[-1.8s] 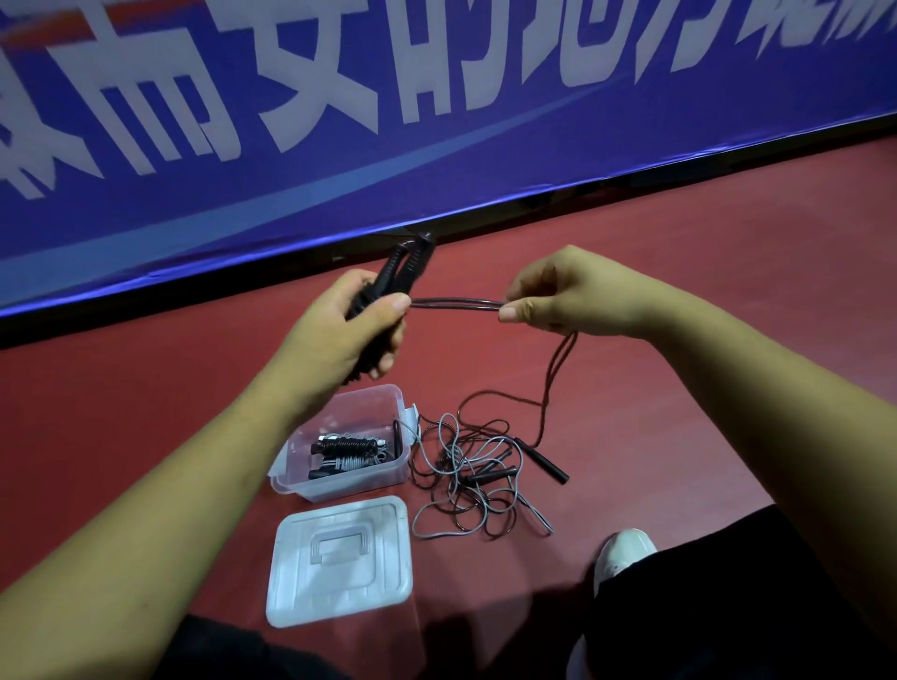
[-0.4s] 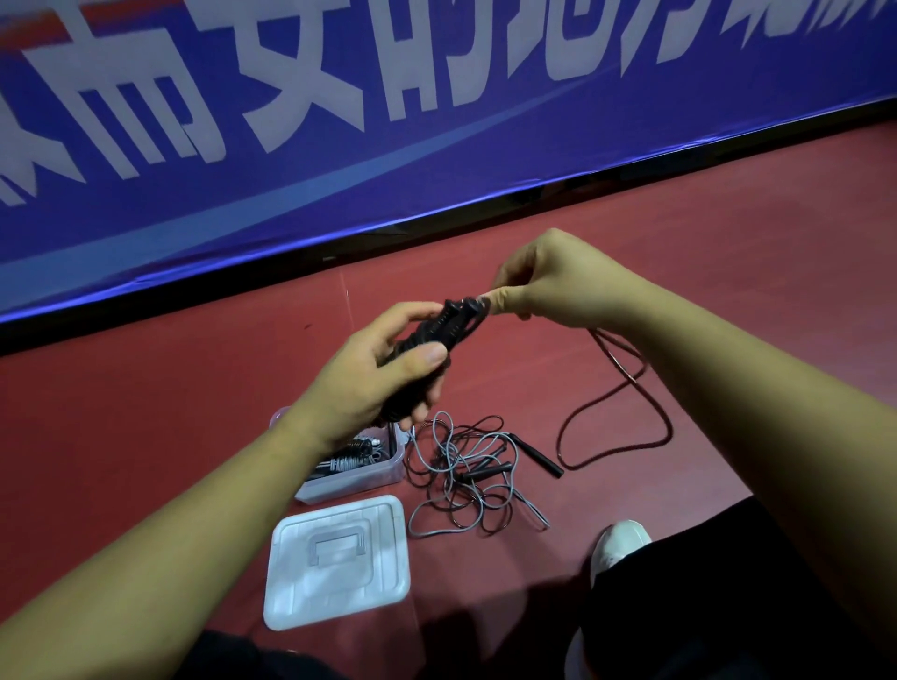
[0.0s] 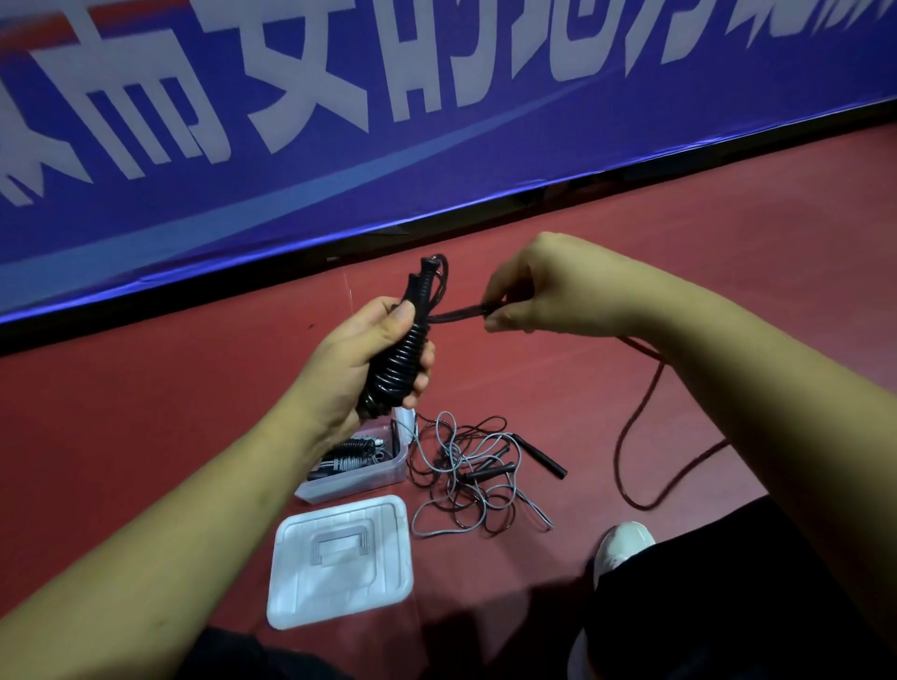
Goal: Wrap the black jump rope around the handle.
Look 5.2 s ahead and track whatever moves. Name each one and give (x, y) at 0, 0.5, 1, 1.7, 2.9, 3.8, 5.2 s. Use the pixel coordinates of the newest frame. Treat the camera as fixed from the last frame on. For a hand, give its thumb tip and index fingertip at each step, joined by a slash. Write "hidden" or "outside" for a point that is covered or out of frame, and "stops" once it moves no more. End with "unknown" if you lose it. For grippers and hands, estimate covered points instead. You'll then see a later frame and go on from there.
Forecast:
black jump rope: (402, 344) (411, 361) (445, 414) (394, 349) (417, 404) (434, 425) (390, 372)
left hand: (414, 311)/(413, 324) (448, 374)/(427, 360) (473, 362)/(480, 396) (399, 290)/(446, 326) (445, 373)/(448, 360) (470, 372)/(485, 391) (415, 343)/(416, 313)
right hand: (483, 322)/(483, 319) (451, 344)/(448, 350) (462, 330)/(473, 335) (475, 320)/(485, 325) (466, 321)/(462, 325) (449, 329)/(457, 331) (483, 356)/(484, 353)

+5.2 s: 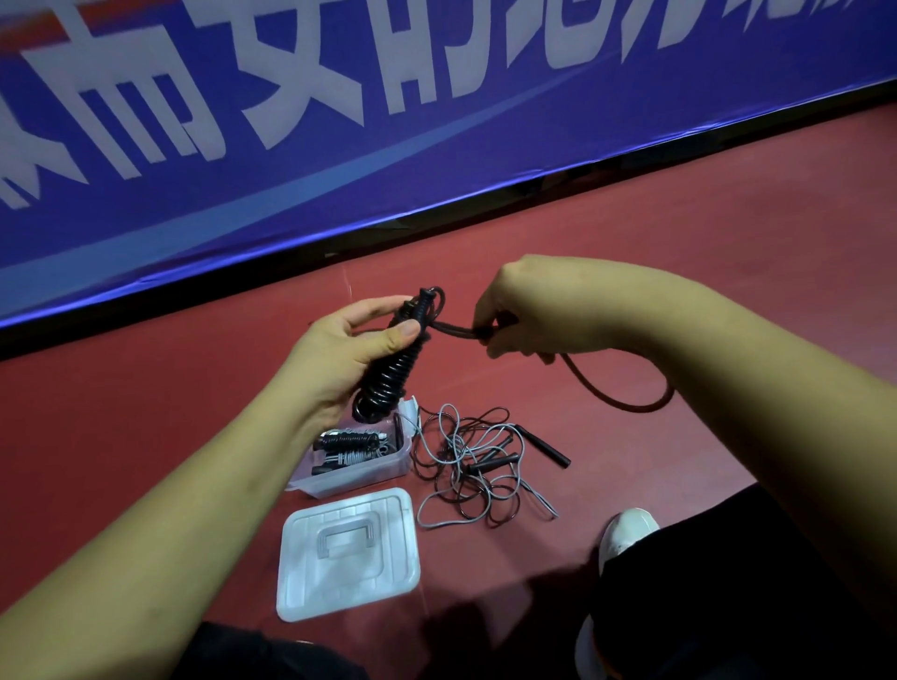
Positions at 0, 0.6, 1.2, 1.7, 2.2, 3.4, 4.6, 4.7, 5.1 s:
black jump rope: (392, 362) (418, 375) (413, 387) (400, 367) (409, 363) (415, 388) (385, 355) (392, 357) (410, 362)
left hand: (417, 332)/(417, 303) (456, 401)/(456, 370) (447, 361)/(430, 321) (422, 316)/(428, 297) (399, 305)/(412, 304) (450, 418)/(425, 362) (402, 287)/(424, 289) (405, 287)/(430, 285) (410, 305)/(430, 297)
right hand: (485, 343)/(486, 341) (424, 358)/(456, 323) (430, 318)/(471, 322) (453, 313)/(460, 329) (465, 324)/(470, 350) (450, 362)/(447, 363) (445, 262)/(429, 248) (444, 256)/(438, 226) (441, 275)/(426, 223)

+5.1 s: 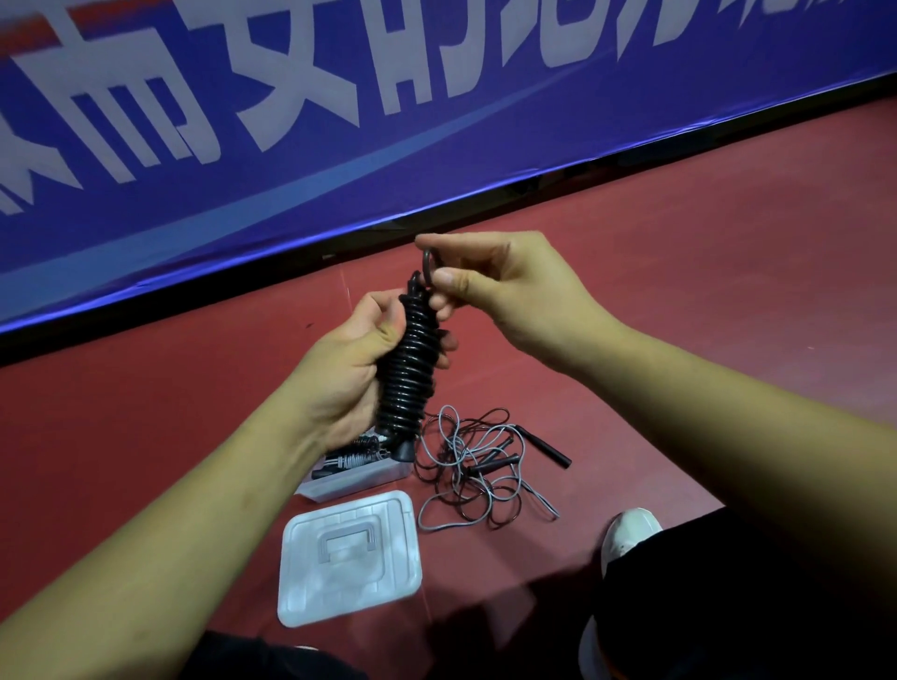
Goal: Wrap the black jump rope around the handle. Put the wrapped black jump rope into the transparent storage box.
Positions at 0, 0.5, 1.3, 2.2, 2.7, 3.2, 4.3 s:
black jump rope: (408, 367) (404, 366) (409, 385) (401, 394) (383, 388) (389, 332) (341, 449)
left hand: (407, 310)/(427, 301) (404, 314)/(422, 288) (425, 309)/(417, 325) (412, 329)/(427, 314) (394, 326)/(435, 329) (365, 349)/(373, 338) (322, 461)/(324, 444)
right hand: (438, 279)/(422, 226) (442, 272)/(429, 255) (444, 319)/(456, 321) (433, 310)/(423, 303) (431, 318)/(423, 299) (447, 284)/(456, 296) (358, 450)/(366, 439)

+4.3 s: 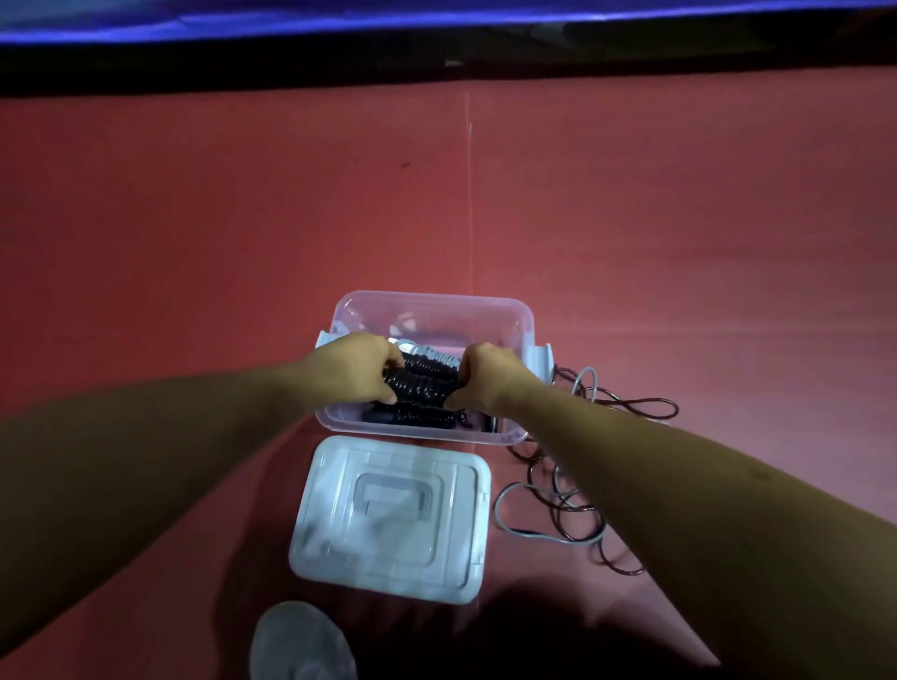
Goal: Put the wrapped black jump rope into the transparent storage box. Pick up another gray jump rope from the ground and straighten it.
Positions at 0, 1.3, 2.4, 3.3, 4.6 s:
gray jump rope with black handles: (563, 484) (570, 458) hidden hidden outside
left hand: (391, 399)/(398, 369) (554, 470)/(541, 467) unknown
right hand: (448, 405)/(465, 389) (591, 482)/(579, 441) unknown

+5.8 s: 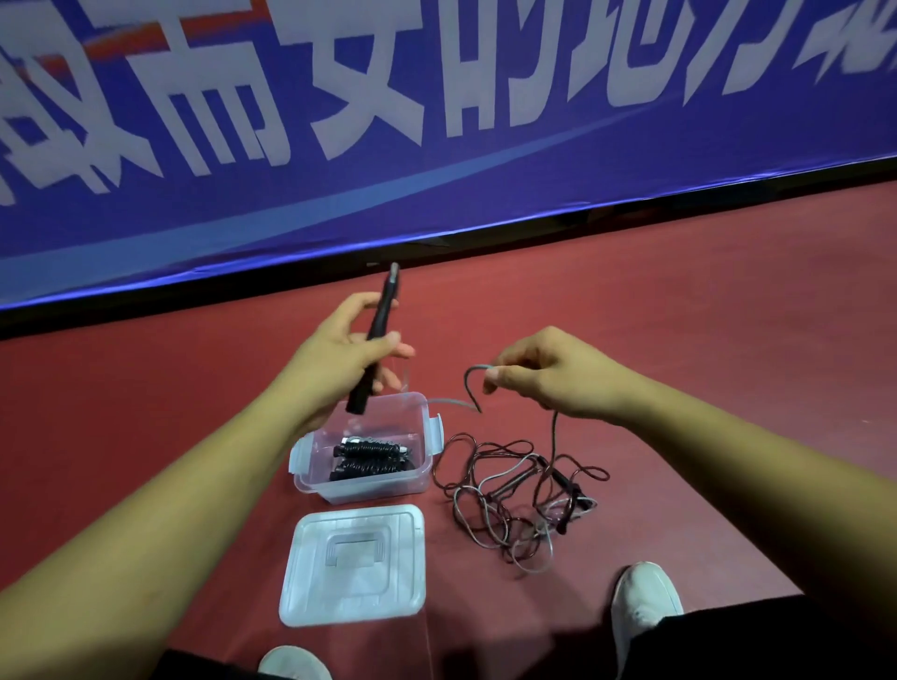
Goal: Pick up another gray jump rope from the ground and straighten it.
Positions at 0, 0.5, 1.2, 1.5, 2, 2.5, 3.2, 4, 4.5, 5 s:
gray jump rope with black handles: (472, 386) (458, 373) (465, 362) (461, 343) (464, 378) (464, 348) (455, 356) (439, 346) (474, 350) (452, 325)
left hand: (397, 342)/(396, 312) (440, 341)/(429, 345) (447, 348)/(458, 352) (428, 315)/(419, 330) (403, 325)/(412, 323) (429, 315)/(418, 330) (425, 333)/(434, 329) (342, 295)/(345, 297) (462, 343)/(459, 353) (371, 290)/(367, 295)
right hand: (484, 369)/(489, 391) (483, 382)/(494, 399) (476, 349)/(478, 373) (489, 380)/(498, 392) (492, 372)/(486, 388) (495, 380)/(508, 400) (491, 361)/(486, 382) (517, 369)/(515, 389) (487, 346)/(493, 375) (516, 390)/(524, 407)

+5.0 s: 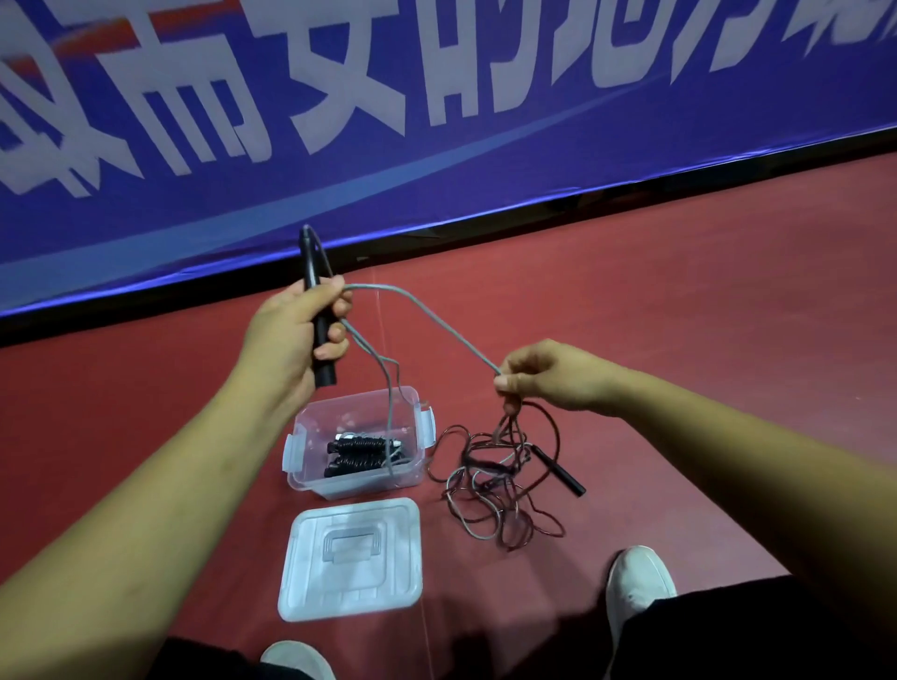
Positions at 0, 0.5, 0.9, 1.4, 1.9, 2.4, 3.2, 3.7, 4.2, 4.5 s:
gray jump rope with black handles: (428, 320) (459, 348) (447, 338) (452, 353) (449, 339) (449, 356) (440, 363) (446, 309) (462, 355) (452, 338)
left hand: (343, 287)/(338, 292) (454, 357)/(465, 340) (409, 316)/(407, 320) (371, 312)/(381, 303) (399, 296)/(385, 296) (438, 329)/(453, 319) (424, 322)/(441, 306) (361, 292)/(365, 283) (454, 338)/(446, 353) (402, 297)/(390, 308)
right hand: (496, 383)/(505, 399) (459, 352)/(478, 376) (483, 368)/(497, 385) (490, 341)/(492, 364) (498, 390)/(508, 405) (470, 334)/(463, 352) (469, 365)/(469, 378) (539, 387)/(539, 404) (471, 354)/(478, 373) (509, 387)/(511, 396)

